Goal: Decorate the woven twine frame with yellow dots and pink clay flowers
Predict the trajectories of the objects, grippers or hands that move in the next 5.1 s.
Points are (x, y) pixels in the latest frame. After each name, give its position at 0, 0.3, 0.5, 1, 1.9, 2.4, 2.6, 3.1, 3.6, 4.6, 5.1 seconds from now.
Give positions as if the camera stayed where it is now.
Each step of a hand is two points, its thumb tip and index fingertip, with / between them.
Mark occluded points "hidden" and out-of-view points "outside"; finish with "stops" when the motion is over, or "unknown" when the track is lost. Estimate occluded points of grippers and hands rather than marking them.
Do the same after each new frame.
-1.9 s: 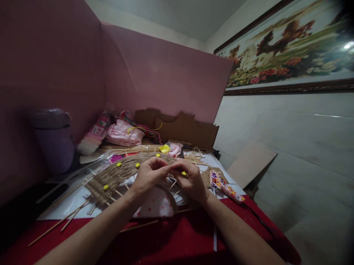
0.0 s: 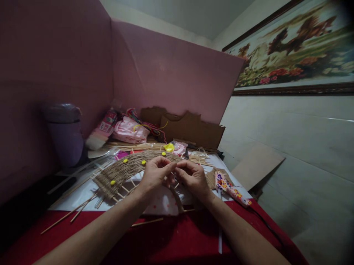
left hand: (179, 162)/(172, 167) (171, 157)/(168, 155) (180, 162)/(178, 168) (178, 161)/(176, 169) (181, 164)/(175, 168) (178, 159)/(174, 167) (179, 160)/(177, 165) (178, 160)/(179, 165) (175, 155)/(174, 169) (180, 163)/(176, 167) (177, 158)/(175, 168)
right hand: (175, 169)/(174, 170) (181, 162)/(181, 164) (181, 165)/(180, 165) (182, 167)/(175, 160) (183, 166)/(178, 163) (185, 163)/(180, 165) (185, 163)/(181, 167) (188, 161)/(184, 170) (190, 160)/(189, 167) (183, 164)/(184, 166) (188, 166)/(182, 170)

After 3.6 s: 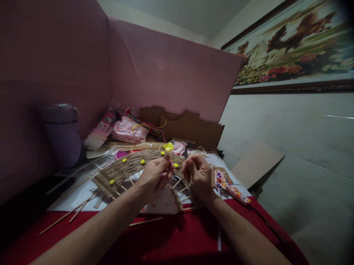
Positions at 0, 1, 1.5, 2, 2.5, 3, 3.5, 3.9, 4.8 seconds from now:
left hand: (173, 154)/(173, 168) (178, 162)/(174, 166) (175, 157)/(173, 167) (175, 156)/(174, 167) (178, 160)/(176, 167) (184, 165)/(185, 179) (196, 182)/(188, 196) (200, 194)/(191, 205) (181, 198)/(185, 203)
right hand: (188, 159)/(187, 166) (181, 163)/(183, 166) (186, 165)/(181, 169) (184, 167)/(180, 168) (188, 158)/(186, 164) (195, 166)/(195, 172) (195, 194)/(194, 183) (198, 205)/(201, 193) (210, 190)/(207, 181)

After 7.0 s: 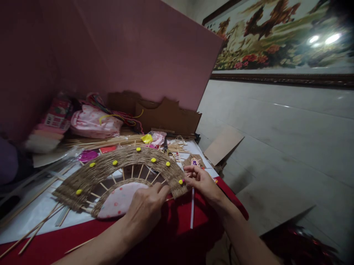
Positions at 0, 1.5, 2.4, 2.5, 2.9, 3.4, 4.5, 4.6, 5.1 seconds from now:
left hand: (158, 194)/(167, 191) (158, 194)/(168, 192) (158, 195)/(168, 191) (158, 195)/(168, 192) (158, 195)/(168, 191) (157, 195)/(168, 191) (153, 190)/(160, 190) (156, 190)/(162, 190) (156, 170)/(171, 168)
right hand: (184, 177)/(184, 170) (184, 176)/(184, 170) (184, 186)/(185, 180) (184, 187)/(185, 182) (182, 184)/(184, 182) (183, 181)/(185, 179) (187, 173)/(186, 173) (188, 175)/(187, 174) (164, 196)/(161, 187)

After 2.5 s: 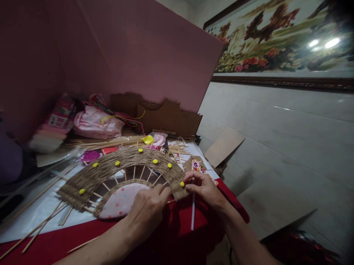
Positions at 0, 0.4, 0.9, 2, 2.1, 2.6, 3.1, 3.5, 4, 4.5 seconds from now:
left hand: (159, 196)/(169, 193) (159, 196)/(169, 193) (159, 196)/(169, 192) (154, 191)/(162, 191) (158, 190)/(163, 191) (158, 170)/(172, 169) (168, 182)/(165, 180) (170, 185)/(165, 183) (161, 180)/(160, 177) (171, 183)/(169, 183)
right hand: (185, 188)/(186, 184) (184, 185)/(185, 184) (184, 182)/(186, 181) (189, 174)/(187, 174) (189, 176)/(189, 175) (166, 197)/(163, 188) (168, 186)/(163, 185) (169, 186)/(166, 188) (175, 179)/(174, 180) (170, 184)/(170, 186)

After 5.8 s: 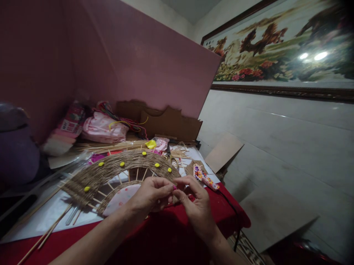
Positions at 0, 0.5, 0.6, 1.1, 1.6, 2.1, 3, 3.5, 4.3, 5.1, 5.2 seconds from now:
pink clay lump: hidden hidden hidden (154, 197) (157, 193) (162, 191) (169, 186) hidden hidden hidden hidden
small pink clay petal: (175, 187) (175, 189) (175, 189) (192, 177) (176, 190) (169, 197) (187, 186) (176, 187) (180, 183) (181, 185) (181, 188)
left hand: (176, 184)/(172, 196) (177, 186)/(171, 193) (178, 186)/(171, 193) (170, 184)/(171, 185) (162, 176)/(163, 182) (171, 181)/(176, 177) (171, 184)/(175, 183) (178, 189)/(174, 190) (177, 189)/(175, 190) (175, 186)/(172, 187) (175, 186)/(172, 188)
right hand: (177, 188)/(174, 183) (176, 190)/(172, 189) (176, 190)/(172, 189) (190, 179)/(188, 178) (176, 191)/(174, 192) (172, 198)/(168, 197) (187, 185)/(182, 185) (178, 184)/(177, 186) (180, 183)/(179, 184) (184, 184)/(183, 184) (185, 185)/(184, 185)

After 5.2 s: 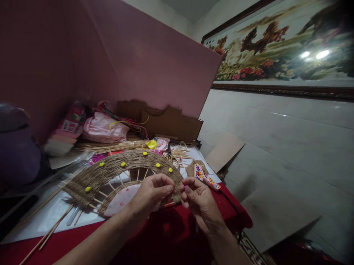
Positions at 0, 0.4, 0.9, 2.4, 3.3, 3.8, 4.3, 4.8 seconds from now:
small pink clay petal: (183, 188) (189, 190) hidden (186, 179) (181, 184) stops
left hand: (176, 186)/(173, 188) (176, 187)/(173, 187) (178, 189)/(173, 188) (166, 192)/(169, 196) stops
right hand: (186, 185)/(186, 185) (190, 187)/(188, 184) (197, 182)/(192, 185) (187, 180)/(184, 178) (182, 183)/(182, 184) (183, 183)/(181, 185) (186, 180)/(182, 180) (187, 183)/(183, 186)

